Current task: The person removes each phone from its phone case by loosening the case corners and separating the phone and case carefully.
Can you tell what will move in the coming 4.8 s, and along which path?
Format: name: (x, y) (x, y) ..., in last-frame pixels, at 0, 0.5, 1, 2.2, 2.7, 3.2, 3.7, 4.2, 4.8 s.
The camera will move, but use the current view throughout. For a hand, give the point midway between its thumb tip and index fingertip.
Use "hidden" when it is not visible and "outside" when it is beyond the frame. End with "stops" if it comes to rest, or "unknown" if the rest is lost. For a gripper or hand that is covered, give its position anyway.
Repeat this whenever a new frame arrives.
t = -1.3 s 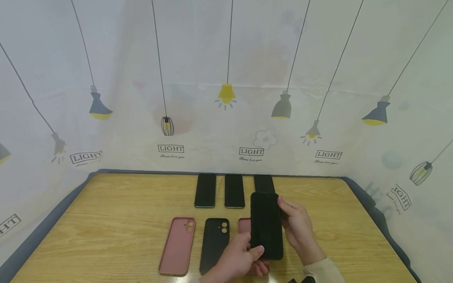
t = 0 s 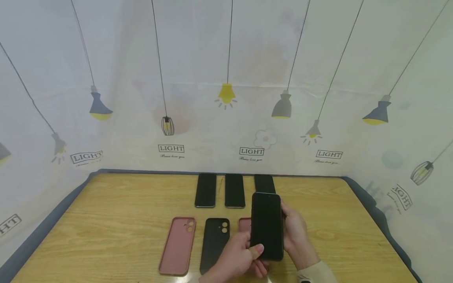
black-screen smartphone: (268, 226) (260, 221) (247, 208) (240, 202) (242, 202) (237, 203) (238, 204) (236, 206) (238, 209)
black phone case: (268, 227) (260, 222) (247, 209) (240, 204) (242, 204) (237, 204) (238, 206) (236, 207) (237, 211)
left hand: (265, 242) (258, 235) (248, 223) (244, 217) (246, 217) (242, 216) (241, 218) (239, 222) (236, 228)
right hand: (274, 195) (269, 198) (254, 209) (254, 210) (256, 207) (252, 216) (255, 223) (253, 220) (250, 232)

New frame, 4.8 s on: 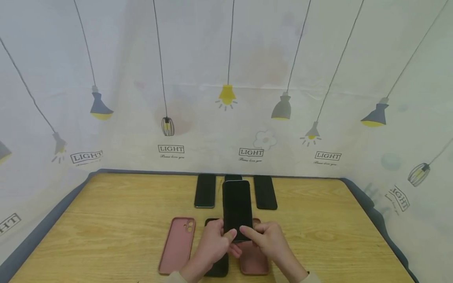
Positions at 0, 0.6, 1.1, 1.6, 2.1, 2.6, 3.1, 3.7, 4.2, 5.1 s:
black-screen smartphone: (238, 210) (241, 209) (244, 211) (253, 209) (265, 203) (273, 198) (281, 196) (293, 190) stops
black phone case: (236, 211) (236, 212) (229, 213) (237, 217) (247, 219) (252, 221) (255, 223) (260, 226) (268, 232) (279, 241)
left hand: (235, 229) (241, 226) (244, 226) (245, 222) (250, 228) (254, 231) (255, 233) (258, 238) (267, 244) (275, 254)
right hand: (249, 232) (251, 229) (254, 225) (263, 220) (273, 213) (281, 209) (286, 205) (297, 202) (298, 197) (299, 198)

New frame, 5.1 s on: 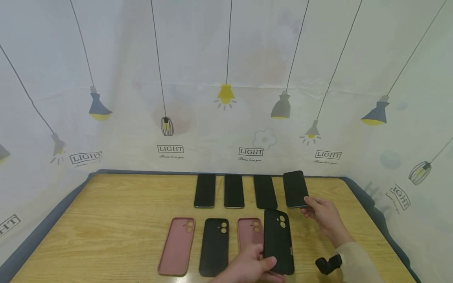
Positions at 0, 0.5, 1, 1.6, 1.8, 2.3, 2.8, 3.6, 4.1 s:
black phone case: (279, 241) (280, 242) (279, 242) (280, 242) (281, 243) (283, 243) (284, 243) (287, 244) (289, 245)
left hand: (275, 254) (273, 256) (269, 257) (273, 258) (275, 255) (280, 254) (282, 256) (285, 255) (286, 264)
right hand: (299, 197) (300, 198) (302, 198) (304, 205) (304, 205) (304, 192) (299, 190) (291, 193) (288, 193)

